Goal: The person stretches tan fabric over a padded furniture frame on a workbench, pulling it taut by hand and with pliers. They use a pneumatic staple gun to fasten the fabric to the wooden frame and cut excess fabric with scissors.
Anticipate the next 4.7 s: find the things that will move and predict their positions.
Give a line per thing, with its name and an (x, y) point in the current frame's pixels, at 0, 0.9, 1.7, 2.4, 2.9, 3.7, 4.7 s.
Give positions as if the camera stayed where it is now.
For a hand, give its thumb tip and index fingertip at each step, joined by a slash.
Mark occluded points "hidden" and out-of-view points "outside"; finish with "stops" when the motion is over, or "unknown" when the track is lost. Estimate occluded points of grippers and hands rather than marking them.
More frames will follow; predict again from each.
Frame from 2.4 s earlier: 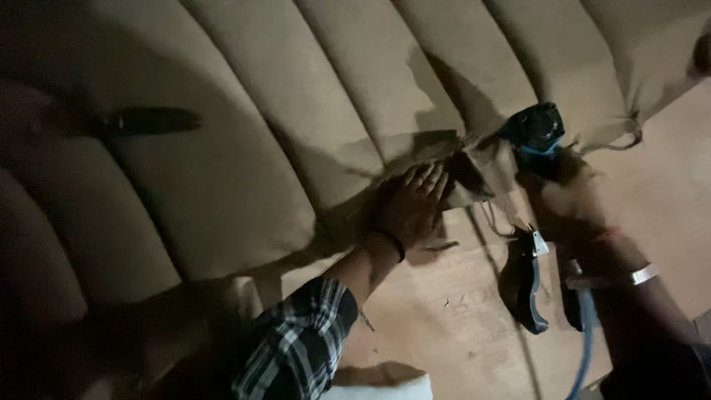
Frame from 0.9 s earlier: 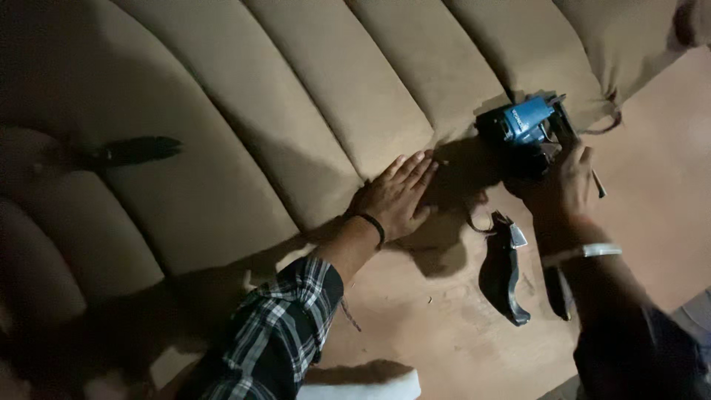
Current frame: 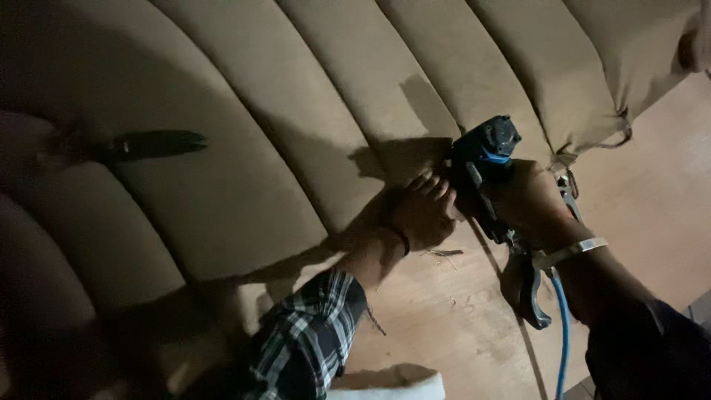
blue pneumatic staple gun: (489, 169) (460, 191) (452, 199) (444, 205) (496, 230) (604, 200) (604, 200)
left hand: (456, 221)/(451, 186) (424, 241)/(427, 205) (426, 243)/(416, 207) (419, 239)/(410, 231) (415, 238)/(406, 240) (407, 243)/(406, 215) (309, 320)/(293, 288)
right hand: (485, 187)/(499, 190) (457, 207)/(475, 207) (448, 209)/(457, 212) (444, 216)/(453, 221) (488, 237)/(492, 224) (433, 184)/(476, 146) (360, 286)/(372, 242)

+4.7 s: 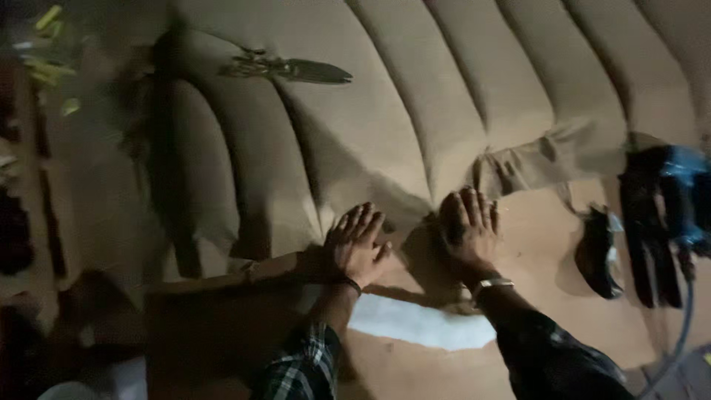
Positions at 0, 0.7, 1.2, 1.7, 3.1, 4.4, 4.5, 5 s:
left hand: (387, 241)/(380, 211) (392, 236)/(381, 207) (393, 233)/(384, 205) (392, 231)/(384, 204) (385, 244)/(383, 213) (434, 175)/(465, 141) (433, 177)/(465, 143) (432, 178)/(465, 147)

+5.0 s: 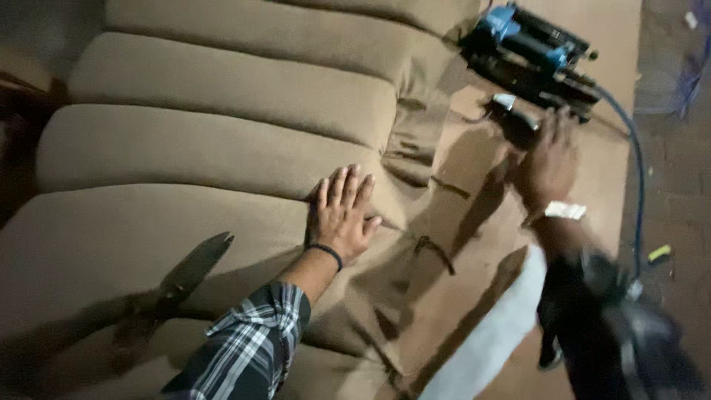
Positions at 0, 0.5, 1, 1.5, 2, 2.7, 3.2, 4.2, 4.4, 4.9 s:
small black-handled cutting pliers: (518, 120) (479, 254) (445, 267) (446, 264) (448, 257) (439, 264) (437, 254) (441, 256) stops
right hand: (506, 158)/(541, 121) (484, 274)/(494, 255) (451, 285)/(460, 271) (454, 281)/(458, 275) (451, 276)/(459, 267) (440, 278)/(449, 280) (445, 263)/(449, 278) (455, 269)/(461, 273) (450, 268)/(452, 267) (453, 270)/(455, 264)

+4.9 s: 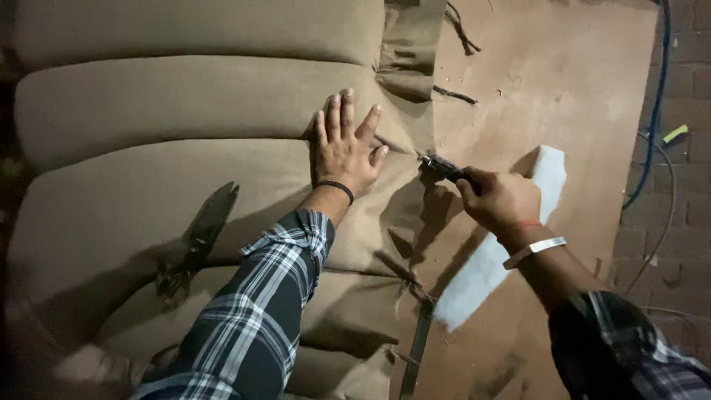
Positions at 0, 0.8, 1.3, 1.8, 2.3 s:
small black-handled cutting pliers: (452, 172) (442, 187) (431, 179) (428, 173) (449, 179)
right hand: (463, 185)/(465, 178) (443, 203)/(449, 181) (437, 199)/(441, 196) (431, 195)/(436, 192) (452, 193)/(456, 183)

